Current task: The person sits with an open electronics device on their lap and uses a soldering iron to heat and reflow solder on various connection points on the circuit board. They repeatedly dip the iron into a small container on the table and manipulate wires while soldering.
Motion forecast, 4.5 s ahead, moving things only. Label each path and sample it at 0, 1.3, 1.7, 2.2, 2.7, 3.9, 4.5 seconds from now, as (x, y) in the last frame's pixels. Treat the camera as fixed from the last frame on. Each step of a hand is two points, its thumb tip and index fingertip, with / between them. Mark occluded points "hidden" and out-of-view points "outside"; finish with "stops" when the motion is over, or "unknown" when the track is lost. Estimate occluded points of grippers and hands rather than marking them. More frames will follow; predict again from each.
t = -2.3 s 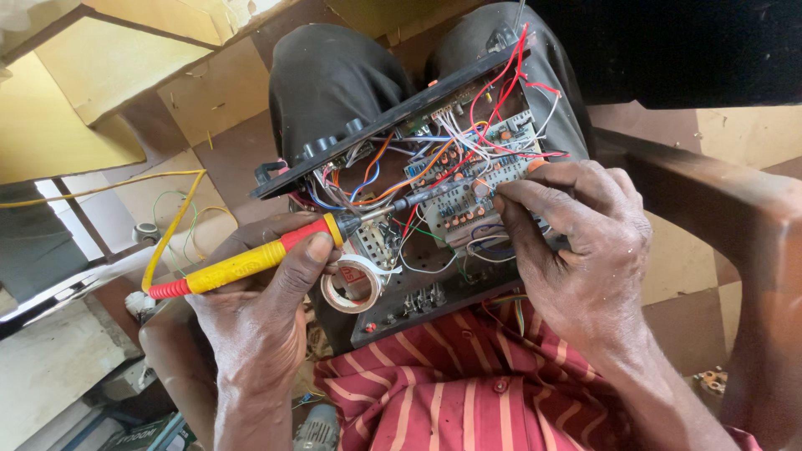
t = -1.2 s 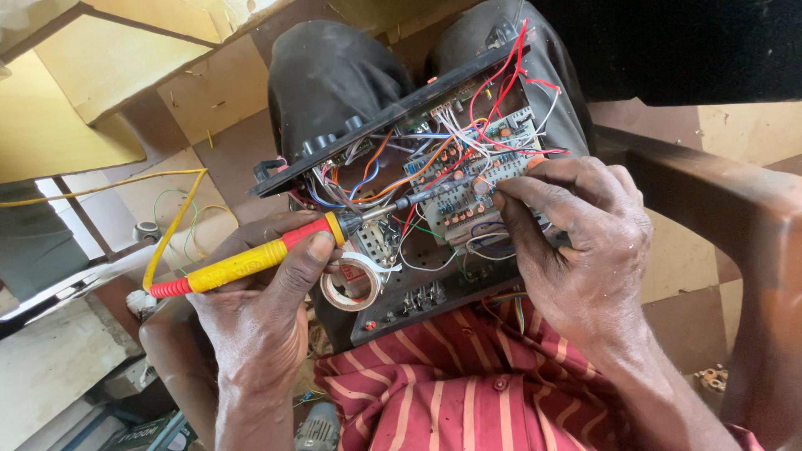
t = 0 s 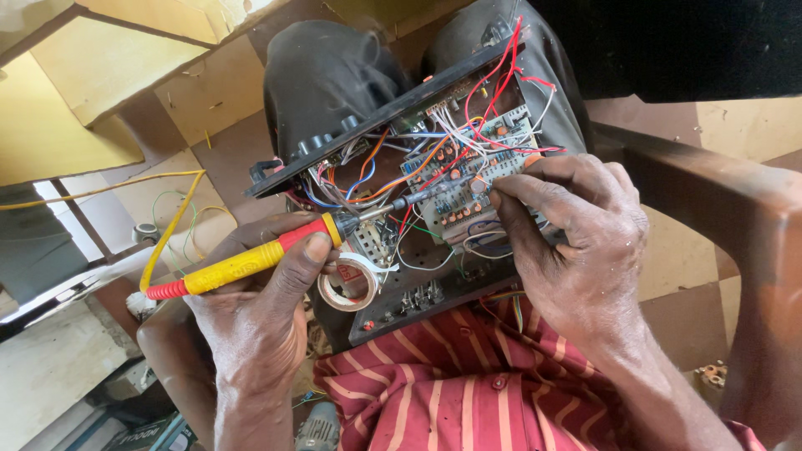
left hand: (321, 245)/(300, 223) (318, 247)/(298, 225) (313, 246)/(297, 224) (314, 243)/(291, 220) (316, 243)/(292, 220) (316, 245)/(292, 223) (303, 249)/(284, 224)

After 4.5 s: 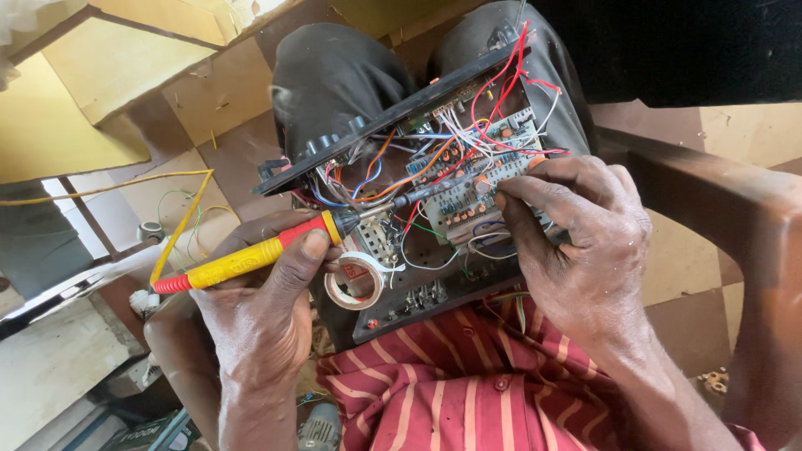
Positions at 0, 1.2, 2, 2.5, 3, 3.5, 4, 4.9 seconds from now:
right hand: (504, 199)/(507, 180) (522, 158)/(523, 135) unknown

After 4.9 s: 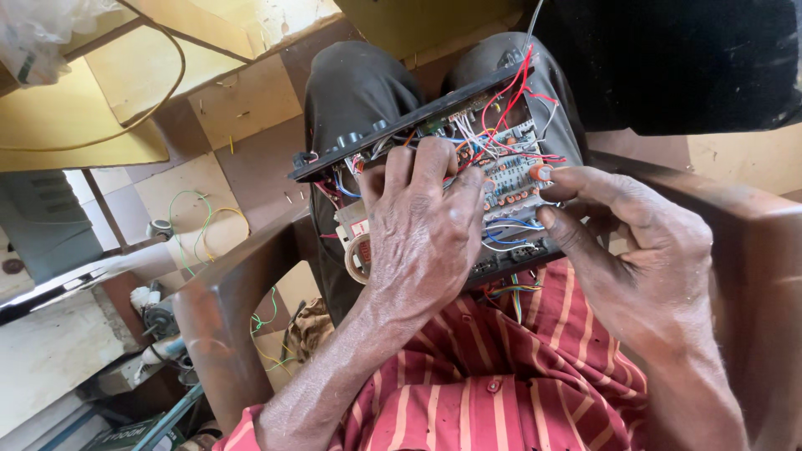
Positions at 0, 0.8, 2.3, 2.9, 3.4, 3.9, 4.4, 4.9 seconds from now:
thin white wire: (499, 248) (495, 241) (380, 268) (449, 247) (530, 217) (536, 207) (546, 191) (534, 189)
left hand: (475, 196)/(473, 180) (474, 201)/(470, 190) (353, 246)/(385, 227) (422, 225)/(435, 207) (523, 240)/(533, 211) (529, 224)/(532, 207) (513, 237)/(542, 204) (520, 203)/(541, 190)
right hand: (547, 218)/(560, 177) (534, 215)/(544, 173) (477, 208)/(489, 151) (465, 264)/(465, 240) (537, 231)/(549, 203) (548, 224)/(555, 192) (556, 193)/(560, 196) (696, 135)/(772, 71)

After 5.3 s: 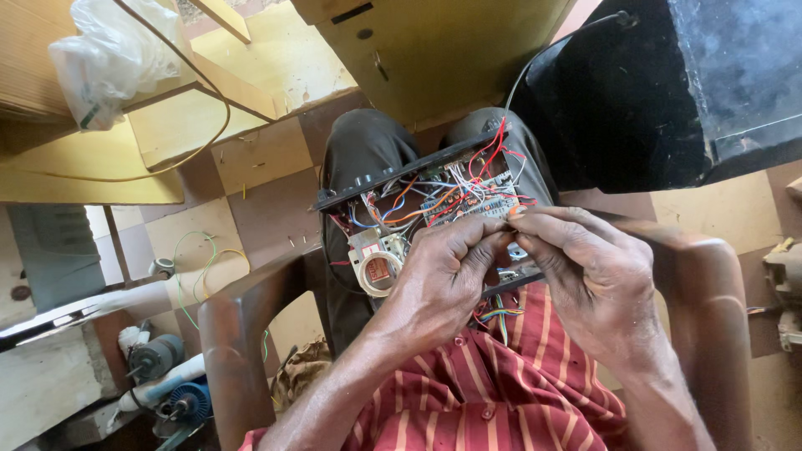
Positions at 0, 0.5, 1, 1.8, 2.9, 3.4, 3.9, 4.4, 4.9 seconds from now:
small round flux tin: hidden hidden hidden hidden outside outside (371, 167) (362, 282) (367, 281)
thin white wire: (508, 223) (510, 214) (519, 232) (479, 258) (462, 228) (466, 236) (456, 246) (403, 274) (396, 271)
left hand: (505, 236)/(518, 230) (505, 225)/(511, 218) (501, 231)/(520, 231) (486, 220)/(491, 207) outside outside unknown
right hand: (526, 238)/(523, 214) (518, 225)/(520, 209) (596, 180)/(596, 166) (486, 236)/(497, 186) (480, 239)/(478, 224) (483, 257)/(479, 234) (469, 274)/(469, 257) (421, 274)/(421, 264) (410, 277)/(407, 264)

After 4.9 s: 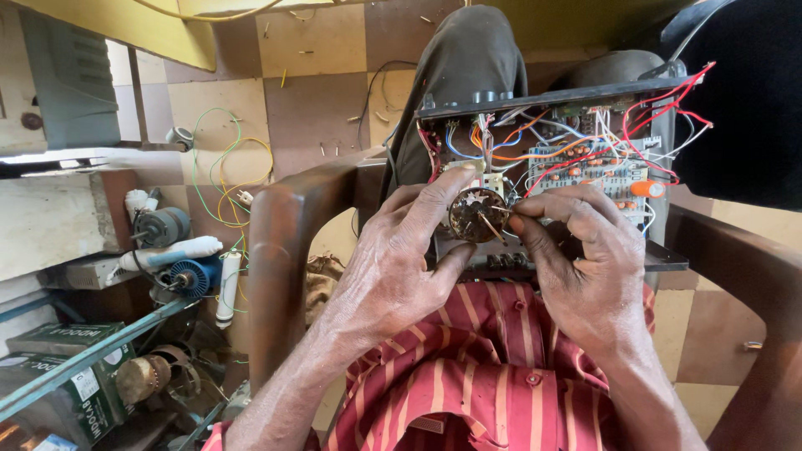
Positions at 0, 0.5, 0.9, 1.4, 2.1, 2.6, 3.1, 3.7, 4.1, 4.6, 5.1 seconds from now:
yellow and red soldering iron: outside outside outside outside outside (328, 269) (347, 260) (357, 259) (354, 264) (362, 256) (367, 253)
thin white wire: (505, 210) (507, 194) (499, 186) (502, 193) (515, 195) (510, 204) stops
left hand: (466, 256)/(469, 166) outside unknown
right hand: (517, 222)/(527, 206) (519, 198)/(528, 184) (508, 188)/(520, 180) (508, 196)/(517, 184) (529, 217)/(535, 202) (523, 213)/(532, 202) (515, 218)/(529, 207) (514, 216)/(528, 207) (517, 216)/(528, 206) stops

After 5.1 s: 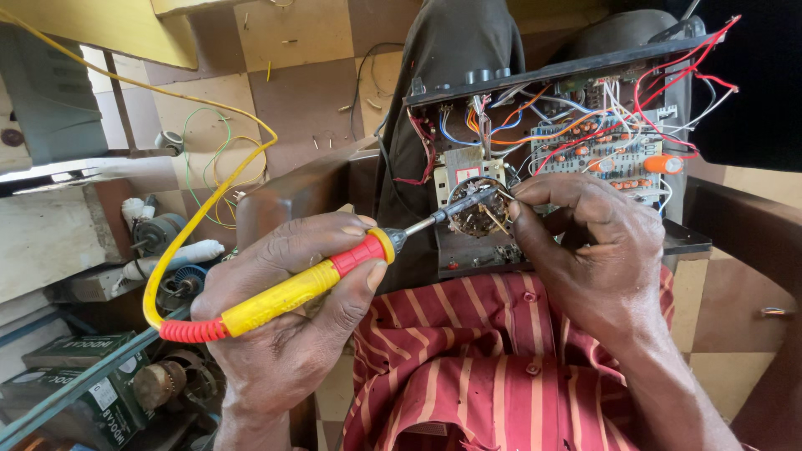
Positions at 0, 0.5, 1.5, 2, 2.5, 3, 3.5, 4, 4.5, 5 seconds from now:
yellow and red soldering iron: (358, 254) (355, 255) (342, 258) (346, 251) (346, 252) (347, 253) (338, 251) (343, 251) (347, 259) (345, 259)
left hand: (374, 267)/(355, 240) (368, 267)/(353, 238) (358, 271)/(340, 241) (360, 261)/(345, 235) (360, 265)/(345, 236) (361, 264)/(345, 236) (351, 262)/(337, 231) (356, 264)/(344, 236) (361, 269)/(345, 243) (360, 269)/(345, 243)

